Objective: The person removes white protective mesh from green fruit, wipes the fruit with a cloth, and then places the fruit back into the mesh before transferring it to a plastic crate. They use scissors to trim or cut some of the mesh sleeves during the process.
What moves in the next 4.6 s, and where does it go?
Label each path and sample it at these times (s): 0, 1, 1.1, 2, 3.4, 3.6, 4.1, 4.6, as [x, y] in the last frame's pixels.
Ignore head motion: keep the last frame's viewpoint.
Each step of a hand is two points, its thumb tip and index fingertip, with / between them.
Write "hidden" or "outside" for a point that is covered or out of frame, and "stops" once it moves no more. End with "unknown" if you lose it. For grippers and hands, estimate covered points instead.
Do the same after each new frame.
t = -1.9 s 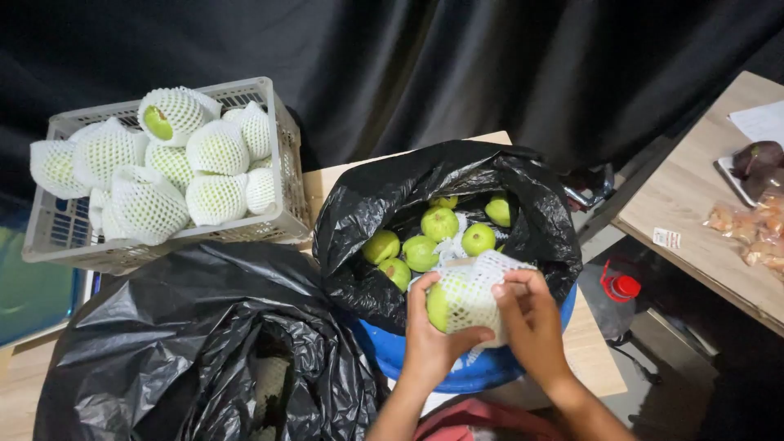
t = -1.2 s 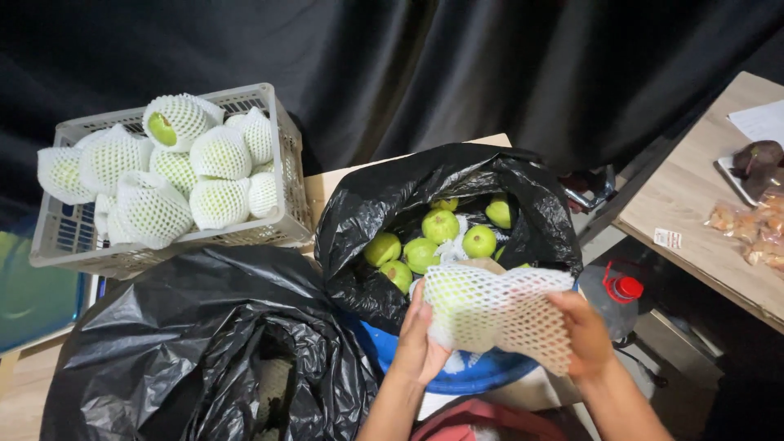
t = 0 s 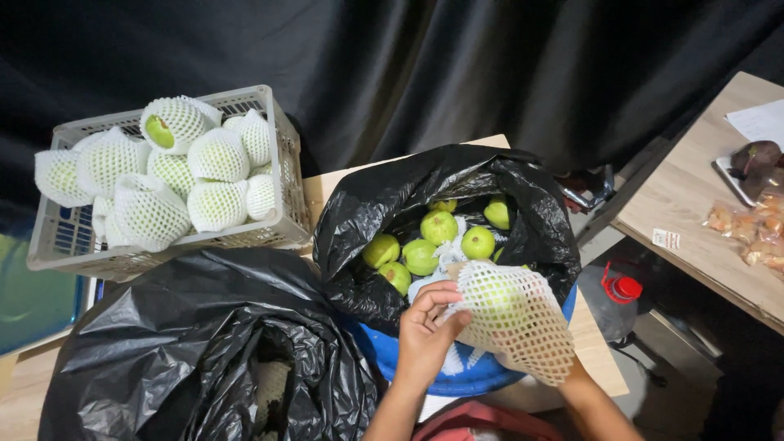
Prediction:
green guava: [500, 306] [484, 300] [484, 302] [469, 294] [362, 266] [357, 266] [373, 265] [386, 254]
white foam mesh sleeve: [512, 316] [501, 312] [501, 314] [502, 311] [387, 242] [380, 240] [404, 246] [419, 243]
black-handled scissors: hidden hidden hidden hidden [507, 342] [521, 357] [507, 356] [483, 350]
left hand: [470, 315]/[461, 300] [485, 331]/[466, 281] [489, 333]/[467, 281] [488, 290]/[466, 250] [337, 263]/[358, 245] [329, 264]/[349, 242] [383, 259]/[363, 245] [411, 260]/[370, 238]
right hand: [535, 302]/[514, 282] [537, 294]/[519, 280] [536, 294]/[518, 280] [527, 286]/[505, 273] [508, 344]/[514, 325] [537, 351]/[530, 348] [530, 412]/[496, 360] [494, 411]/[467, 357]

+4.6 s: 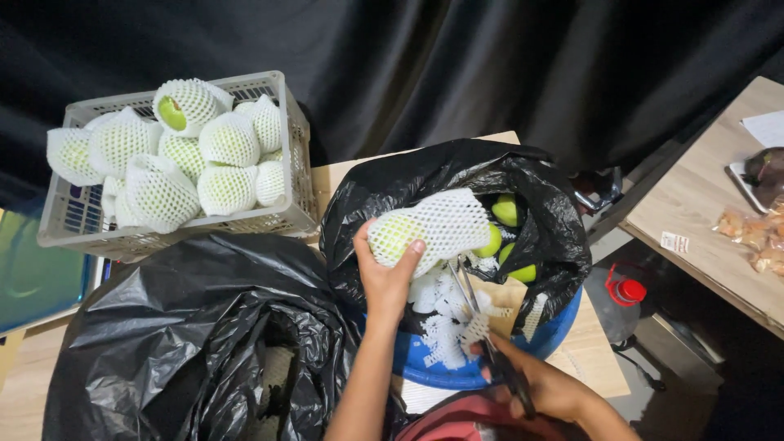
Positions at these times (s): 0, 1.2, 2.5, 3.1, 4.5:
green guava: [394, 240] [411, 244] [415, 241] [410, 238] [418, 244]
white foam mesh sleeve: [428, 230] [442, 243] [443, 240] [445, 236] [449, 246]
black-handled scissors: [486, 341] [476, 324] [478, 326] [472, 347] [485, 334]
left hand: [419, 246]/[379, 223] [434, 259]/[394, 222] [438, 256]/[401, 215] [431, 253]/[393, 216] [440, 264]/[402, 217]
right hand: [495, 399]/[470, 347] [479, 365]/[463, 333] [484, 362]/[467, 341] [481, 396]/[454, 355] [494, 366]/[464, 348]

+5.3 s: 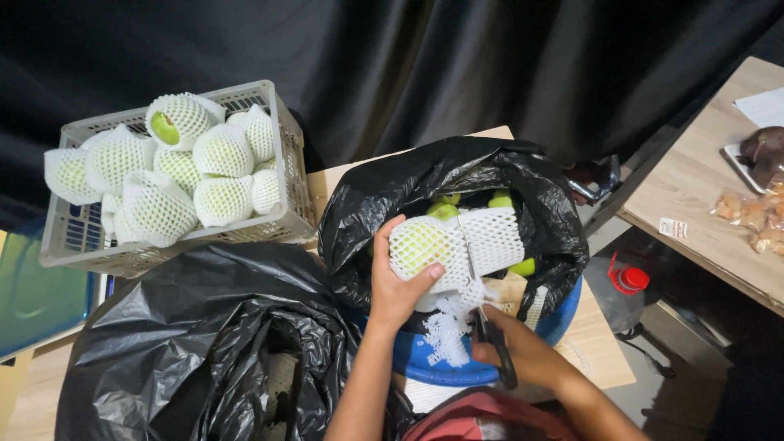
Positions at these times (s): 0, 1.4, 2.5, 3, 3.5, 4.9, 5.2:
green guava: [420, 247] [420, 258] [415, 268] [412, 273] [419, 281] [432, 274] [451, 282]
white foam mesh sleeve: [443, 249] [435, 263] [427, 271] [425, 275] [430, 284] [434, 277] [453, 286]
black-handled scissors: [485, 321] [483, 301] [478, 295] [479, 292] [477, 284] hidden hidden
left hand: [439, 268]/[403, 221] [438, 282]/[409, 231] [430, 287]/[409, 239] [422, 287]/[402, 242] [427, 296]/[410, 250] [422, 283]/[413, 253] [444, 292]/[428, 256]
right hand: [469, 348]/[461, 320] [470, 338]/[462, 316] [468, 327]/[456, 308] [472, 323]/[466, 315] [468, 317]/[478, 321] [466, 313]/[463, 257] [471, 309]/[460, 256]

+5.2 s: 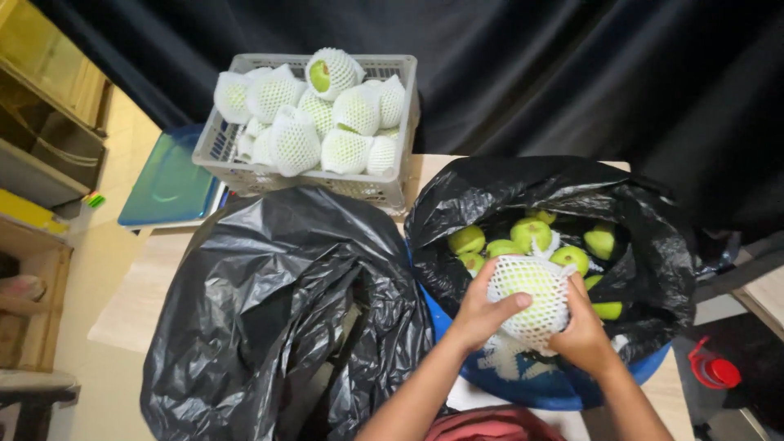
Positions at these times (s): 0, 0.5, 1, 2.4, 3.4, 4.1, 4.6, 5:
green guava: [527, 294] [514, 297] [474, 236] [235, 145] stops
white foam mesh sleeve: [529, 299] [514, 299] [479, 238] [236, 142] stops
short white mesh piece: [570, 241] [570, 241] [570, 241] [570, 241] [570, 241] [631, 260] [576, 285] [633, 262]
left hand: [529, 298]/[518, 260] [521, 302]/[504, 261] [460, 230]/[452, 205] [208, 132]/[171, 144] [495, 296]/[494, 297] [577, 285]/[575, 278] [525, 260]/[514, 228] [595, 301]/[586, 258]
right hand: [540, 328]/[545, 273] [512, 325]/[544, 274] [533, 312]/[566, 251] [584, 296]/[586, 266] [585, 301]/[585, 287] [622, 274]/[623, 274] [569, 295]/[568, 287] [626, 286]/[630, 261]

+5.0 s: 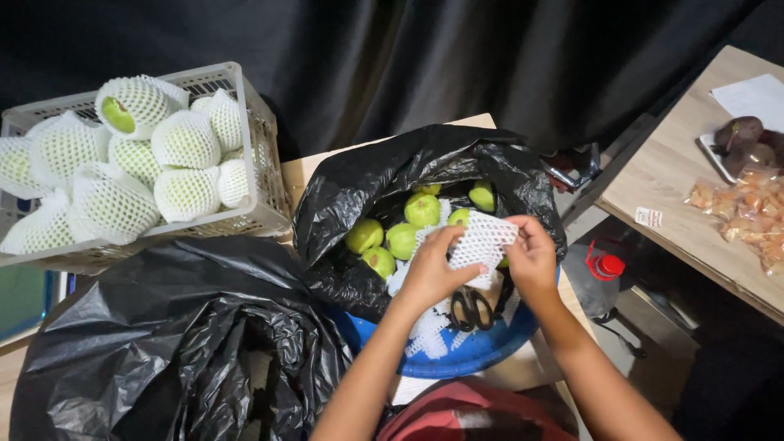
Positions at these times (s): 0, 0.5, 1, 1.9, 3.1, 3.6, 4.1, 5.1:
tan wiping cloth: [488, 294] [486, 288] [483, 279] [544, 240] [488, 268] [499, 291] [462, 281] [476, 306]
green guava: [364, 236] [364, 236] [364, 236] [379, 230] [461, 271] [477, 298] [432, 276] [449, 299]
short white mesh piece: [481, 246] [436, 303] [429, 341] hidden hidden hidden hidden hidden
left hand: [482, 271]/[466, 231] [419, 302]/[418, 289] [421, 344]/[419, 333] [395, 237]/[370, 242] [469, 302]/[445, 240] [494, 340]/[471, 262] [444, 282]/[430, 254] [464, 329]/[442, 277]
right hand: [508, 243]/[504, 219] [484, 289]/[494, 265] [497, 258]/[485, 253] [612, 251]/[603, 236] [461, 304]/[453, 245] [490, 222]/[481, 243] [449, 269]/[447, 251] [473, 252]/[467, 268]

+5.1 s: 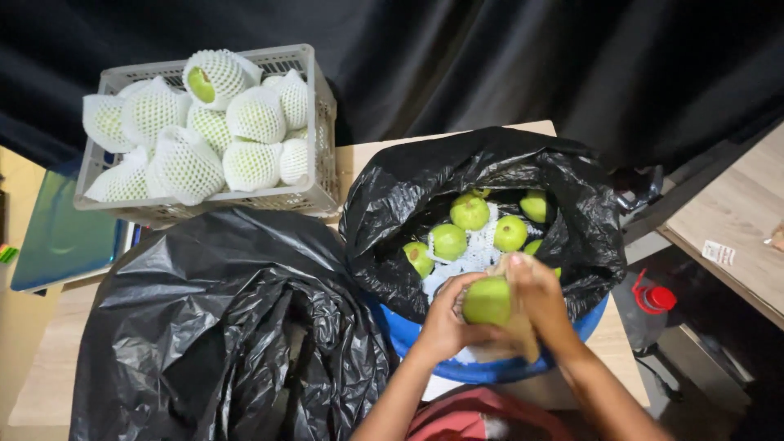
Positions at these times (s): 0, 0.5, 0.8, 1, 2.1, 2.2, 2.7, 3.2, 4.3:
tan wiping cloth: [517, 312] [518, 314] [485, 354] stops
green guava: [488, 301] [478, 305] [467, 288] [482, 290] [489, 281] [488, 282] [450, 315] [304, 292] [310, 317]
large black plastic bag: [233, 331] [233, 331] [233, 331] [233, 331] [211, 405] [211, 408] outside [161, 423] outside
left hand: [500, 334]/[484, 278] [473, 328]/[466, 274] [473, 312]/[440, 276] [417, 335]/[419, 325] [281, 359]/[276, 350] [275, 370]/[273, 360] [244, 347]/[214, 398] [138, 229]/[129, 220] [193, 274]/[187, 261]
right hand: [518, 258]/[509, 273] [505, 268]/[513, 245] [500, 288]/[475, 258] [498, 285]/[475, 264] [502, 271]/[484, 255] [500, 272]/[481, 258] [476, 324]/[428, 283] [293, 301]/[294, 268] [303, 337]/[293, 293]

